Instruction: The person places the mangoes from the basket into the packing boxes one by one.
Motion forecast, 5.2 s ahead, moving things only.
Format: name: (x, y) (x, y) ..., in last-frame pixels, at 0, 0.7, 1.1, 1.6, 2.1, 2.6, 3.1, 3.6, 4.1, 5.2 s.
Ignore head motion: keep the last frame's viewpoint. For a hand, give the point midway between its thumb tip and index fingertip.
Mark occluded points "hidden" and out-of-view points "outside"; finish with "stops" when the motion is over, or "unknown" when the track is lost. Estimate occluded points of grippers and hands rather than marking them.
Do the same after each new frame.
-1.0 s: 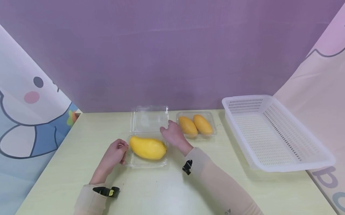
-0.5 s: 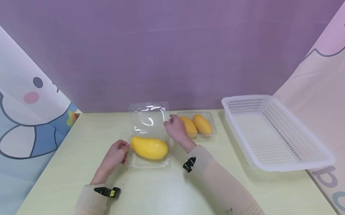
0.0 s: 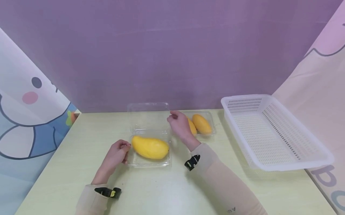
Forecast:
right hand: (168, 114) (170, 116) (169, 123) (171, 134) (171, 142) (170, 144) (170, 145) (170, 144) (170, 152) (170, 161)

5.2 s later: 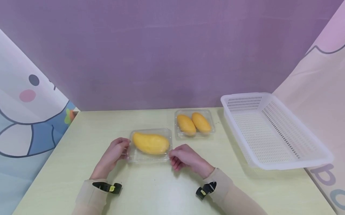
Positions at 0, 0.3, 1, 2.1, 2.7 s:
clear plastic clamshell box with one large mango: (150, 145) (151, 143) (151, 142) (151, 136) (152, 132)
right hand: (169, 160) (169, 158) (169, 154) (168, 148) (168, 143)

